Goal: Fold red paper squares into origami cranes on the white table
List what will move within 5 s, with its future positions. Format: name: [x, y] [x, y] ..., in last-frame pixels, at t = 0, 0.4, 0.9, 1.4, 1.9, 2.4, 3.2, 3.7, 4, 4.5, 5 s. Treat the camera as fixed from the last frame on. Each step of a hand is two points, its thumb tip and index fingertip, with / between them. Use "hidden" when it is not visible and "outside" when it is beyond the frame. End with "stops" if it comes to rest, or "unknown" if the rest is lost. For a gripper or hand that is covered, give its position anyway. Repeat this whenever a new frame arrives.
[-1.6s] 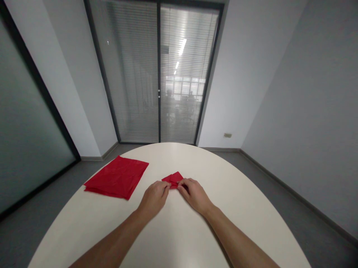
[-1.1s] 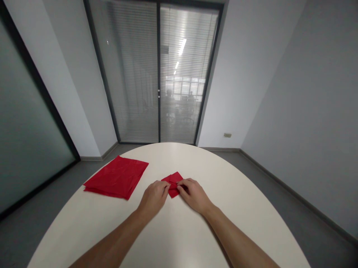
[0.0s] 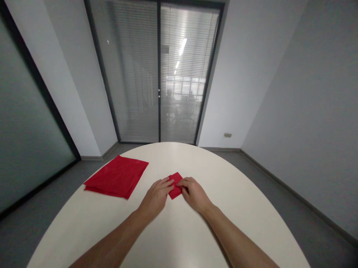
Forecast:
folded red origami paper: [174, 185] [173, 183] [173, 181] [173, 181] [174, 181] [176, 187] [176, 189] stops
left hand: [164, 192]/[176, 188] [165, 191]/[171, 183] [169, 190]/[173, 186] [170, 191]/[173, 185] [169, 191]/[171, 183] [171, 193]/[174, 188] [172, 195]/[175, 186] [172, 196]/[176, 181] [173, 193]/[176, 180] [166, 192]/[171, 189] [166, 189]/[169, 189]
right hand: [183, 188]/[174, 187] [179, 190]/[172, 188] [178, 193]/[171, 187] [178, 189]/[178, 195] [178, 189]/[181, 198] [181, 188]/[176, 185] [180, 188]/[175, 178] [182, 189]/[177, 182] [185, 191]/[177, 183] [184, 186]/[180, 185] [185, 185]/[182, 181]

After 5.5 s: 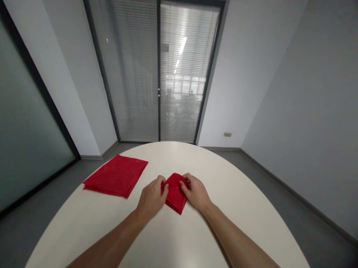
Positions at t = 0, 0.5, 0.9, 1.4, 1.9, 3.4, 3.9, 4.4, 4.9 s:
folded red origami paper: [176, 192] [176, 192] [176, 194] [178, 196] [180, 196] [176, 198] [174, 194] [173, 185] [175, 188]
left hand: [165, 184]/[165, 185] [165, 185]/[165, 186] [164, 185]/[165, 187] [167, 188]/[169, 188] [168, 188]/[170, 188] [168, 184]/[167, 177] [164, 181]/[162, 183] [163, 178]/[160, 180] [167, 180]/[163, 182]
right hand: [182, 182]/[181, 182] [182, 182]/[184, 183] [182, 182]/[184, 184] [178, 185]/[178, 180] [180, 182]/[181, 183] [179, 184]/[177, 183] [172, 201]/[174, 189] [178, 190]/[177, 187] [174, 190]/[171, 187]

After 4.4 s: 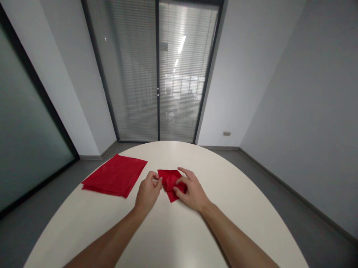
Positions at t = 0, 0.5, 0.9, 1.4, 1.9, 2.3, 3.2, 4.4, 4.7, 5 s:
left hand: [162, 177]/[158, 179] [166, 180]/[162, 181] [165, 180]/[163, 181] [165, 180]/[164, 180] [163, 179]/[162, 180] [158, 181]/[156, 170] [165, 188]/[167, 179] [162, 183]/[165, 184] [162, 183]/[165, 182] [160, 186]/[166, 184]
right hand: [176, 189]/[175, 186] [173, 189]/[169, 186] [172, 192]/[170, 192] [171, 193]/[168, 190] [172, 193]/[170, 189] [175, 192]/[173, 178] [170, 195]/[168, 182] [179, 184]/[176, 187] [179, 186]/[176, 186] [180, 185]/[173, 184]

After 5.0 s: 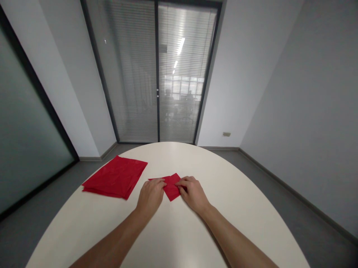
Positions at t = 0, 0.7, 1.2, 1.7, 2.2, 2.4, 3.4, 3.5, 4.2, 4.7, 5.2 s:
left hand: [161, 187]/[167, 186] [167, 189]/[169, 182] [169, 190]/[172, 182] [171, 199]/[175, 184] [169, 201]/[177, 187] [170, 202]/[178, 187] [173, 202]/[178, 188] [173, 201]/[179, 191] [170, 194]/[173, 183] [169, 192]/[169, 181] [169, 192]/[170, 181]
right hand: [181, 187]/[174, 186] [181, 188]/[173, 183] [182, 190]/[173, 185] [182, 188]/[175, 187] [182, 187]/[175, 186] [182, 187]/[175, 182] [180, 186]/[176, 184] [180, 186]/[176, 184] [174, 194]/[170, 182] [178, 190]/[172, 185] [177, 189]/[173, 191]

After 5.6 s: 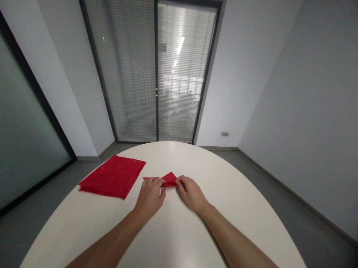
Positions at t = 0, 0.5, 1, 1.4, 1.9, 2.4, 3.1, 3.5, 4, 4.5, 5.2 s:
left hand: [162, 188]/[167, 183] [162, 182]/[166, 182] [165, 181]/[168, 168] [168, 190]/[173, 178] [169, 192]/[175, 184] [161, 188]/[165, 177] [165, 189]/[169, 183] [164, 186]/[167, 185] [163, 186]/[166, 184] [162, 188]/[171, 188] [168, 190]/[168, 182]
right hand: [178, 182]/[176, 185] [176, 184]/[174, 184] [181, 174]/[178, 178] [180, 179]/[176, 179] [179, 183]/[176, 177] [169, 196]/[172, 179] [172, 188]/[170, 187] [175, 189]/[171, 188] [178, 186]/[173, 182] [179, 187]/[170, 183] [177, 187]/[172, 185]

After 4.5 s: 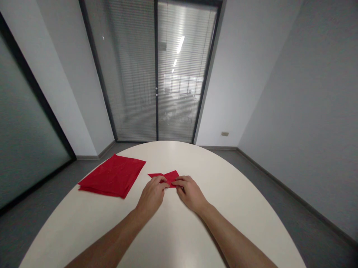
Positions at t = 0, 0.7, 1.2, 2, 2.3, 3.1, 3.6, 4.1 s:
left hand: [162, 188]/[171, 187] [167, 190]/[168, 182] [170, 192]/[169, 181] [169, 196]/[174, 184] [169, 196]/[175, 185] [168, 197]/[175, 186] stops
right hand: [179, 187]/[170, 183] [177, 187]/[172, 185] [178, 185]/[178, 176] [186, 179]/[178, 177] [183, 180]/[178, 175] [179, 185]/[174, 183] [176, 189]/[172, 181] [174, 197]/[172, 179]

